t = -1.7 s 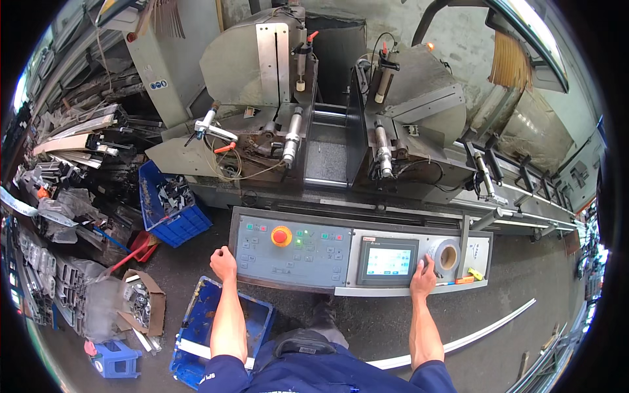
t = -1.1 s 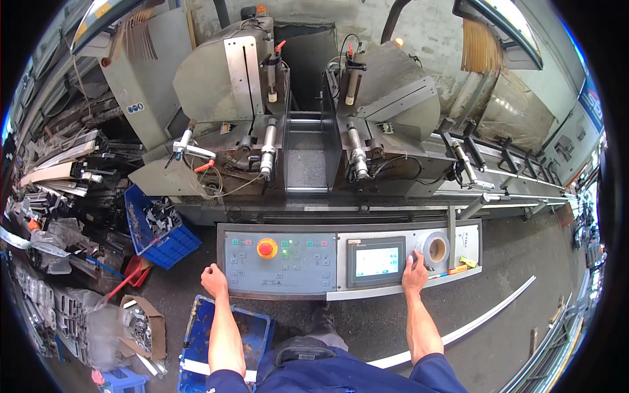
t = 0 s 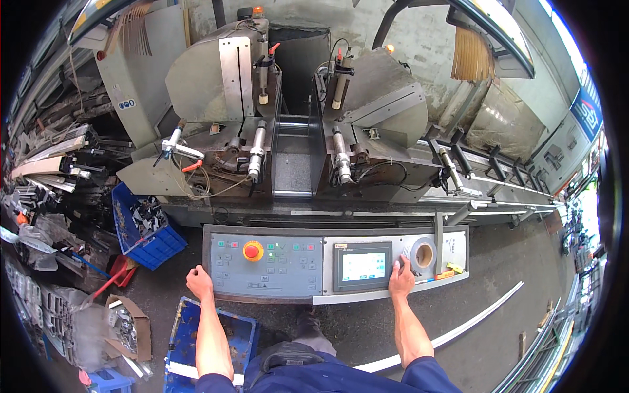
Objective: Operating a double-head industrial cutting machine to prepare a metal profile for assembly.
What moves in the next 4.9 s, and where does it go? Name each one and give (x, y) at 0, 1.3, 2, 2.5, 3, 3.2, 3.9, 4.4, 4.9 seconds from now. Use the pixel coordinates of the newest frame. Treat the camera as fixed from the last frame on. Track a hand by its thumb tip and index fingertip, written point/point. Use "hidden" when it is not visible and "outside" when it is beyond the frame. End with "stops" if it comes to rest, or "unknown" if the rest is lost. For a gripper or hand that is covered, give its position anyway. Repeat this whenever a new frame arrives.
small silver aluminium profile offcut: (372, 134) (372, 134) (372, 134) (372, 134) (372, 134) (372, 134) (372, 134) (372, 134) (364, 122)
right hand: (399, 263)/(404, 255) (398, 261)/(404, 255) (399, 262)/(404, 255) (399, 261)/(404, 255) (399, 262)/(404, 255) (399, 261)/(404, 254) (399, 263)/(405, 256) (399, 227)/(396, 225) (368, 132)/(373, 134)

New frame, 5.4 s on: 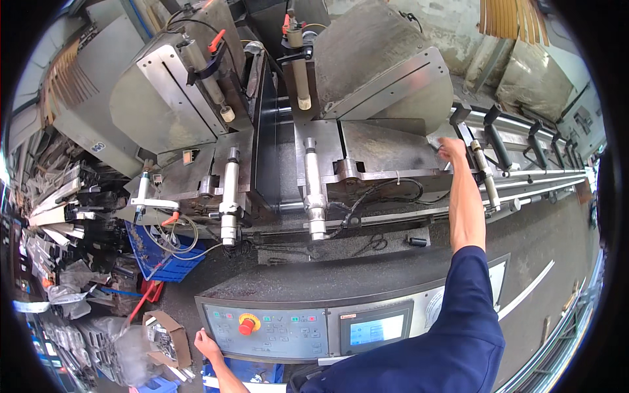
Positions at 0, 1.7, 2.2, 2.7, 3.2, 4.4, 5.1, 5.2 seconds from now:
small brownish metal profile offcut: (188, 156) (188, 156) (188, 156) (188, 156) (180, 164) (117, 275) hidden hidden
left hand: (206, 321)/(211, 330) (209, 320)/(214, 319) (209, 319)/(215, 319) (211, 318)/(220, 318) (209, 325)/(214, 328) (206, 326)/(210, 330) (209, 320)/(216, 320) (208, 321)/(216, 321)

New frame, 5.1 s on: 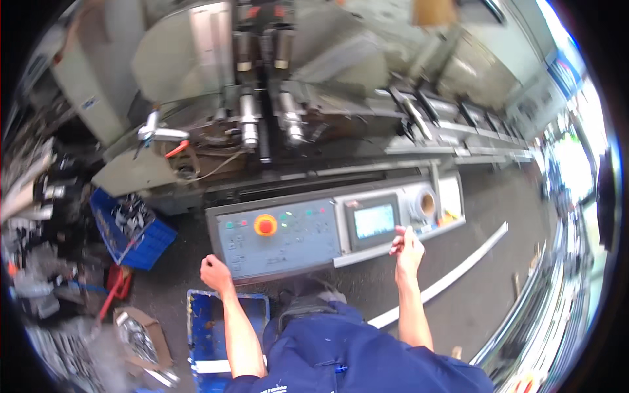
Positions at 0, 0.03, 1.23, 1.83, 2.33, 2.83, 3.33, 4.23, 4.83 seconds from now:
left hand: (209, 255)/(214, 259) (209, 256)/(213, 260) (204, 266)/(202, 270) (206, 271)/(203, 276) (208, 265)/(197, 271) (206, 272)/(206, 278) stops
right hand: (402, 230)/(394, 229) (411, 232)/(402, 232) (396, 225)/(400, 213) stops

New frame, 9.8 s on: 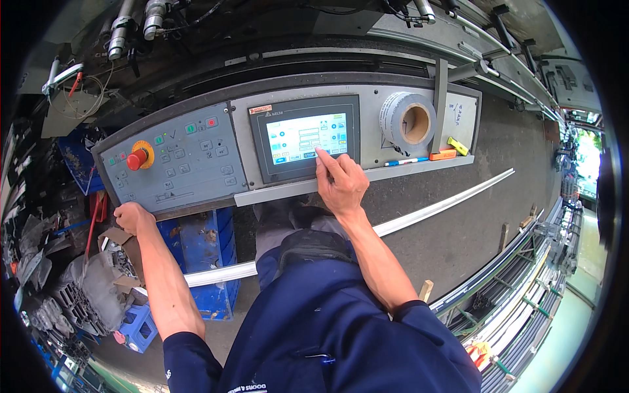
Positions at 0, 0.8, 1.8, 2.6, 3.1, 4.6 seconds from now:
right hand: (321, 162)/(318, 149) (365, 150)/(368, 140) (364, 150)/(368, 140) (365, 151)/(368, 141) (365, 151)/(368, 141) (314, 166)/(314, 158)

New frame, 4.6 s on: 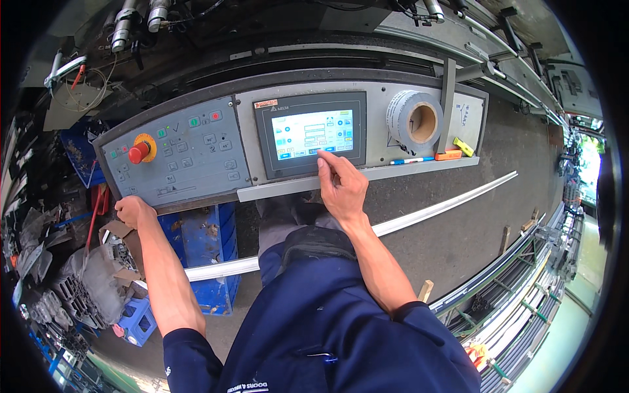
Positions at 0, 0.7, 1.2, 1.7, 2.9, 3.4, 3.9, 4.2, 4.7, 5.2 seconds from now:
right hand: (319, 162)/(319, 154) (328, 161)/(327, 155) (323, 161)/(327, 156) (323, 162)/(328, 143) (298, 178)/(300, 154) (296, 189)/(293, 170) (305, 184)/(305, 166) (316, 185)/(315, 169) (347, 186)/(349, 174) (203, 190)/(205, 152)

